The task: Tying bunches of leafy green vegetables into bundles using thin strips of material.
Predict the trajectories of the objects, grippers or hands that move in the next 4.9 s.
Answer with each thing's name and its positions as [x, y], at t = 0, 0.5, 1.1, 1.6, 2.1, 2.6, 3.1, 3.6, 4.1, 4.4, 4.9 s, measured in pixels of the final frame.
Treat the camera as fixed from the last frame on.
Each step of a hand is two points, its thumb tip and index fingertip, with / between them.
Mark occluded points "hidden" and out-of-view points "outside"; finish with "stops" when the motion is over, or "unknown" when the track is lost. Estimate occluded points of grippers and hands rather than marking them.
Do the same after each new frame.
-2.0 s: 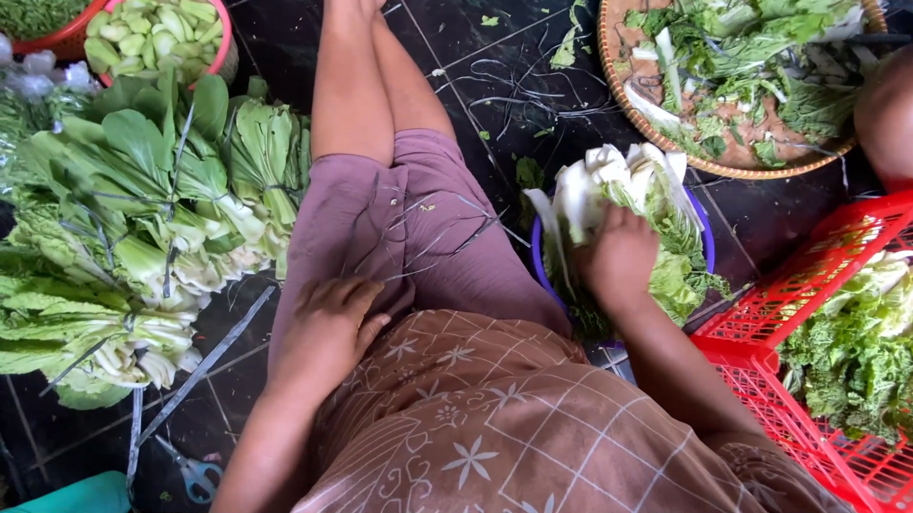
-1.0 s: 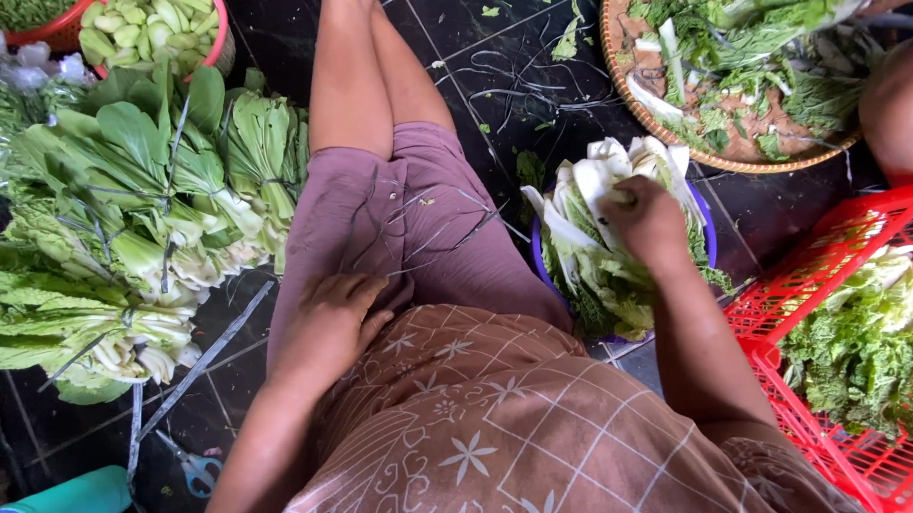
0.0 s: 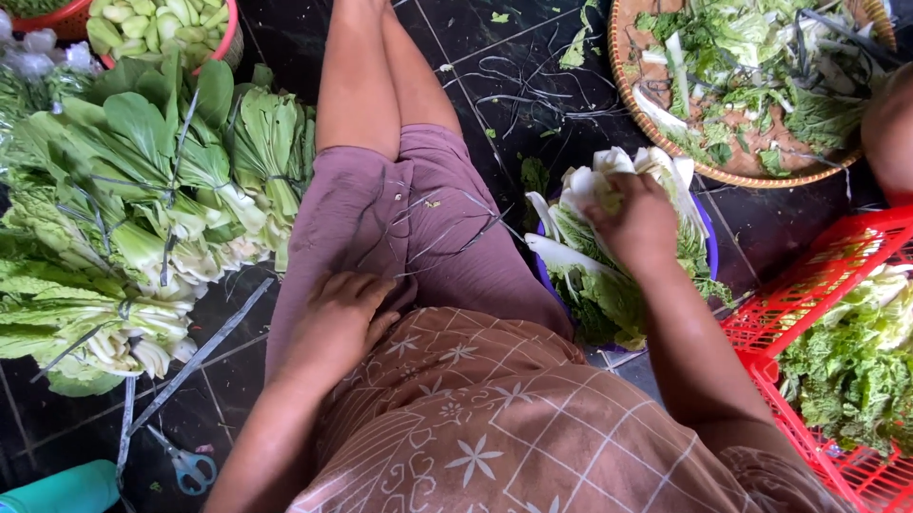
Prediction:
bunch of napa cabbage leaves: [613, 228] [660, 240] [606, 265] [614, 239] [611, 233] [620, 243] [605, 251] [383, 214] [374, 238] [374, 238] [381, 227]
thin grey tying strip: [454, 252] [454, 252] [454, 252] [454, 252] [454, 252] [454, 252] [454, 252] [435, 256] [416, 259] [405, 261] [399, 237]
left hand: [395, 313]/[394, 280] [392, 314]/[397, 277] [391, 310]/[391, 279] [391, 315]/[390, 281] [392, 314]/[391, 280] [371, 309]/[364, 269] [359, 312]/[353, 267] [347, 308]/[340, 296] [331, 321]/[321, 322] [320, 316]/[318, 317] [384, 225]/[388, 225]
right hand: [586, 212]/[609, 184] [666, 188]/[689, 179] [577, 234]/[603, 231] [563, 226]/[603, 183] [559, 220]/[586, 191] [592, 199]/[615, 184] [558, 227]/[550, 193] [436, 282]/[414, 294] [440, 250]/[416, 233] [468, 236]/[471, 225] [404, 241]/[400, 237]

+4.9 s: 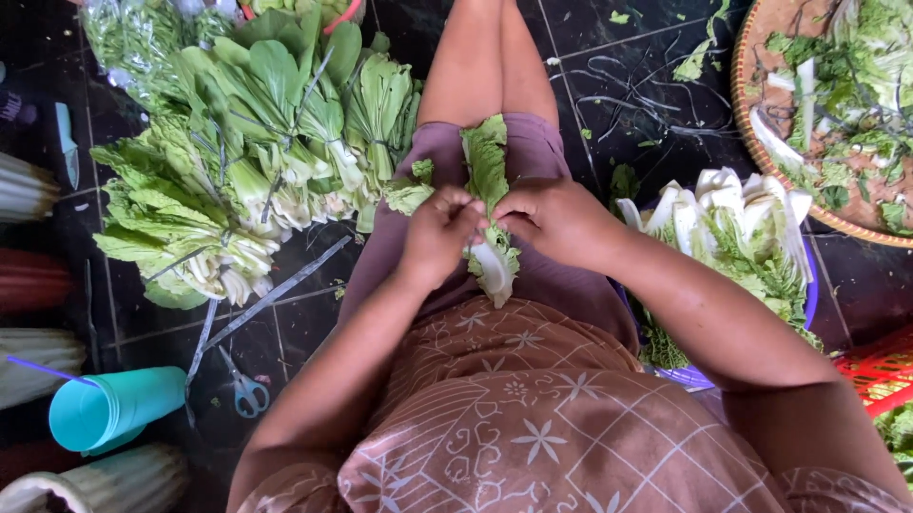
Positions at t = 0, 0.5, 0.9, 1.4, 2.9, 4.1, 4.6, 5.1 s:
thin grey tying strip: [485, 221] [487, 213] [484, 220] [487, 227] [510, 226] [492, 221] [492, 231] [501, 229]
left hand: [479, 205]/[480, 206] [489, 219]/[493, 223] [483, 214]/[484, 220] [485, 226]/[484, 215] [501, 242]/[494, 241] [487, 222]/[487, 226] [482, 224]/[476, 202] [493, 233]/[494, 233]
right hand: [498, 224]/[494, 219] [496, 202]/[490, 162] [499, 225]/[501, 221] [501, 241]/[496, 236] [536, 187]/[533, 188] [496, 243]/[495, 214] [498, 238]/[503, 238] [510, 229]/[507, 233]

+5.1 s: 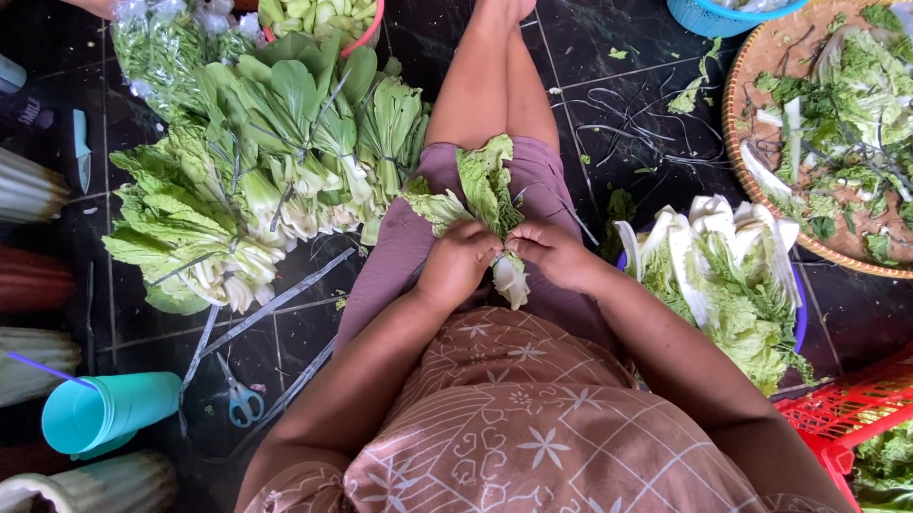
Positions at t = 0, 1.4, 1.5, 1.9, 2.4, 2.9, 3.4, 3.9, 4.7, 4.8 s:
bunch of napa cabbage leaves: [481, 214] [233, 136] [150, 122] [171, 211] [229, 215] stops
bunch of napa cabbage leaves: hidden hidden hidden hidden hidden hidden [733, 282] [722, 283] [751, 297] [716, 288]
thin grey tying strip: [504, 245] [265, 134] [178, 128] [218, 208] [233, 215] stops
thin grey tying strip: hidden [413, 276] [413, 276] [413, 276] [461, 285] [508, 294] [494, 265] [492, 252] stops
left hand: [495, 249]/[497, 248] [216, 189]/[221, 178] [139, 180]/[149, 181] [284, 221]/[280, 194] [516, 219]/[517, 172] [475, 299]/[469, 304] [444, 285]/[433, 248] [471, 289]/[465, 246] [478, 301]/[474, 261] [479, 302]/[474, 263]
right hand: [512, 245]/[509, 249] [623, 201]/[624, 191] [619, 202]/[620, 194] [606, 219]/[610, 201] [547, 199]/[545, 195] [600, 299]/[593, 291] [660, 262]/[729, 229] [667, 260]/[692, 245] [756, 232]/[787, 240] [679, 224]/[685, 262]

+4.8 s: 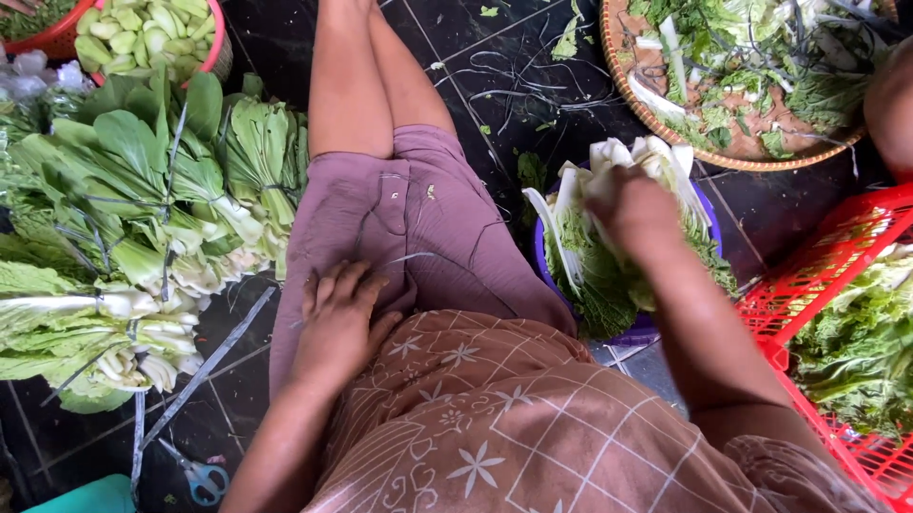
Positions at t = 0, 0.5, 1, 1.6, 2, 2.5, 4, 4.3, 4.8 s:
bunch of napa cabbage leaves: [625, 235] [668, 246] [589, 262] [629, 250] [727, 233] [687, 248] [592, 255] [618, 269] [622, 179]
right hand: [575, 181]/[592, 216] [670, 176]/[684, 174] [544, 224]/[575, 194] [625, 198]/[647, 175] [781, 164]/[811, 144] [704, 194]/[725, 156] [558, 216]/[594, 194] [582, 223]/[615, 172] [620, 160]/[629, 97]

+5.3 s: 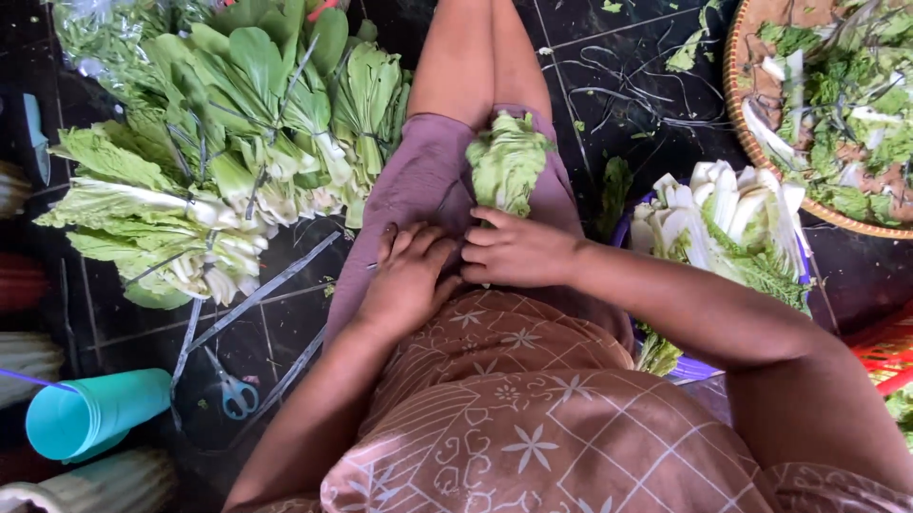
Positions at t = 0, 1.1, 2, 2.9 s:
thin grey tying strip: hidden [491, 245] [493, 229] [484, 197]
left hand: [458, 281]/[455, 244] [445, 257]/[450, 243] [464, 228]/[461, 228] [499, 207]/[500, 212]
right hand: [479, 266]/[476, 268] [556, 250]/[543, 240] [544, 231]/[540, 214] [499, 219]/[495, 205]

